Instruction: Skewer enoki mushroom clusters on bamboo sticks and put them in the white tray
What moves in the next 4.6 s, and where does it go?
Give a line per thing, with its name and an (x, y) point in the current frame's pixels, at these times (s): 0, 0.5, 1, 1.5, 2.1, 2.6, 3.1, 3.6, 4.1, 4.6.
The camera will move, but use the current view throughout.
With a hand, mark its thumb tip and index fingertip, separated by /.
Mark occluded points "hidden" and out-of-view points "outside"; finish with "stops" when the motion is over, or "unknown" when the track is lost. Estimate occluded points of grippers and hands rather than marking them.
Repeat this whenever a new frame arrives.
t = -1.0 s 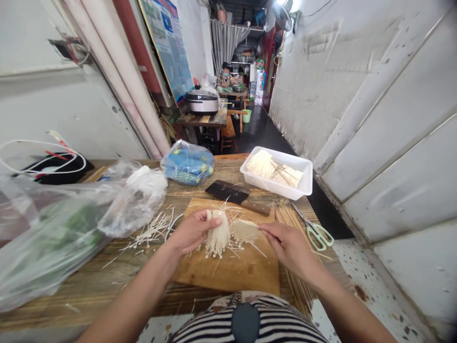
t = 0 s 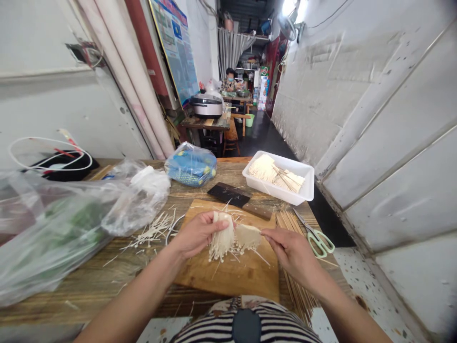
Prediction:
bamboo skewer with enoki mushrooms: (248, 235) (249, 237) (249, 239) (248, 240) (250, 237) (251, 236) (252, 238) (259, 228) (259, 223) (255, 231)
enoki mushroom cluster: (222, 235) (223, 236) (223, 238) (225, 241) (228, 239) (230, 238) (232, 244) (242, 229) (250, 225) (239, 232)
left hand: (231, 224)/(230, 224) (233, 226)/(232, 226) (233, 231)/(235, 230) (237, 234)/(238, 231) (235, 229)/(236, 224) (236, 225)/(234, 226) (239, 231)/(240, 232) (232, 214)/(234, 215) (226, 213)/(229, 212) (232, 217)/(234, 216)
right hand: (269, 238)/(257, 235) (270, 239)/(258, 236) (270, 239)/(258, 238) (266, 241)/(254, 238) (270, 237)/(257, 235) (269, 236)/(258, 234) (267, 237)/(259, 239) (273, 228)/(270, 236) (280, 231)/(273, 231) (271, 233)/(263, 236)

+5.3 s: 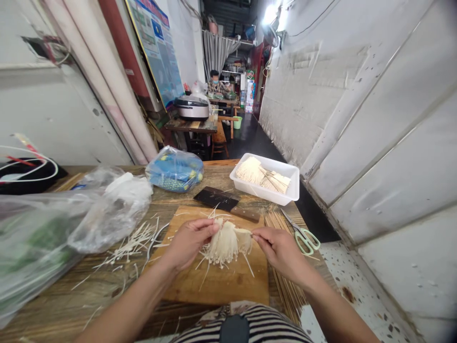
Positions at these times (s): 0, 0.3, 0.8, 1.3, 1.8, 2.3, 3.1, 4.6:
enoki mushroom cluster: (224, 242) (226, 244) (224, 238) (223, 237) (225, 238) (226, 236) (220, 239) (223, 231)
left hand: (222, 226)/(222, 226) (227, 228)/(226, 229) (222, 224)/(221, 221) (220, 221)/(222, 216) (222, 223)/(227, 213) (212, 218)/(215, 211) (233, 238)/(228, 237) (223, 220)/(225, 194)
right hand: (256, 237)/(248, 243) (255, 236)/(247, 242) (254, 234)/(248, 238) (255, 235)/(246, 237) (255, 233)/(249, 238) (256, 234)/(250, 238) (251, 234)/(247, 240) (262, 233)/(255, 237)

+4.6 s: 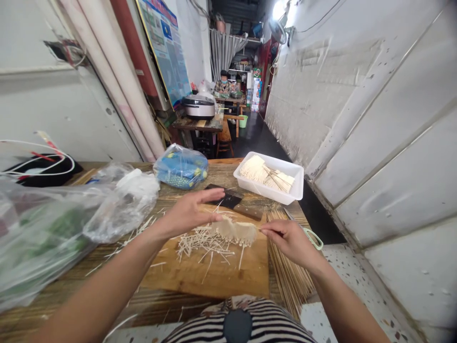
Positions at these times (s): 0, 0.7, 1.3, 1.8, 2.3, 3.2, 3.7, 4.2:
bamboo skewer with enoki mushrooms: (242, 231) (238, 228) (239, 233) (243, 231) (239, 232) (207, 219) (201, 218) (205, 219)
left hand: (225, 215)/(228, 191) (230, 225)/(231, 222) (228, 226)/(225, 227) (225, 225)/(232, 209) (222, 218)/(228, 214) (189, 209)/(195, 195) (183, 209)/(190, 195) (189, 209)/(197, 196)
right hand: (264, 230)/(256, 233) (261, 228)/(255, 233) (262, 230)/(256, 235) (266, 230)/(261, 235) (261, 228)/(255, 234) (206, 263)/(195, 243) (212, 269)/(204, 271) (218, 266)/(212, 269)

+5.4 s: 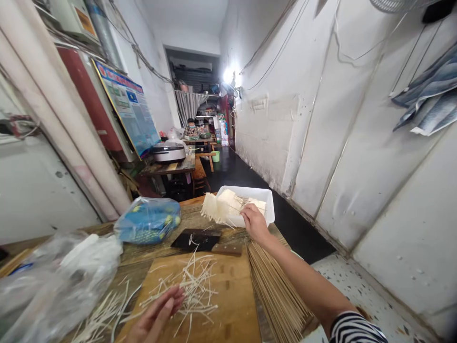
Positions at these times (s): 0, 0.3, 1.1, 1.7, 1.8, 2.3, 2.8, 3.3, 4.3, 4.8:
bamboo skewer with enoki mushrooms: (217, 209) (218, 200) (174, 224) (161, 249) (164, 243) (184, 219) (175, 278) (204, 238) (228, 201) (218, 185)
bunch of finished enoki skewers: (231, 200) (231, 200) (231, 200) (231, 200) (231, 200) (231, 200) (231, 200) (231, 200) (231, 200) (216, 187)
left hand: (172, 299)/(177, 288) (165, 292)/(166, 278) (171, 278)/(172, 261) (178, 270)/(181, 275) (178, 275)/(184, 275) (150, 273)/(158, 273) (169, 275)/(171, 258) (196, 239)/(192, 225) unknown
right hand: (243, 213)/(239, 216) (241, 205)/(237, 210) (215, 228)/(214, 233) (206, 249)/(204, 255) (209, 246)/(207, 250) (222, 228)/(221, 233) (220, 256)/(219, 265) (232, 228)/(226, 231) (236, 201)/(238, 198) (229, 185)/(232, 186)

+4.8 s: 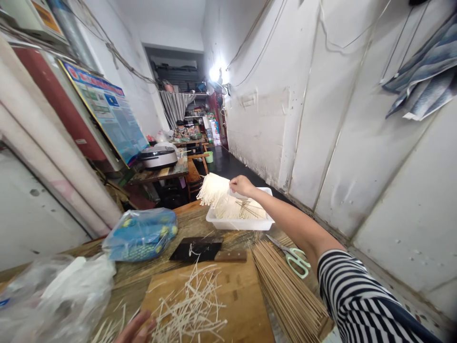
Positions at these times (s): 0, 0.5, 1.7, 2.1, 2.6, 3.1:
bamboo skewer with enoki mushrooms: (215, 189) (236, 179) (273, 181) (259, 197) (244, 201) (253, 204)
bunch of finished enoki skewers: (214, 191) (235, 182) (276, 181) (261, 198) (245, 202) (255, 206)
right hand: (227, 188)/(230, 188) (248, 177)/(252, 180) (268, 193)/(273, 192) (242, 201)/(244, 204) (220, 207)/(220, 201) (274, 204)/(269, 201)

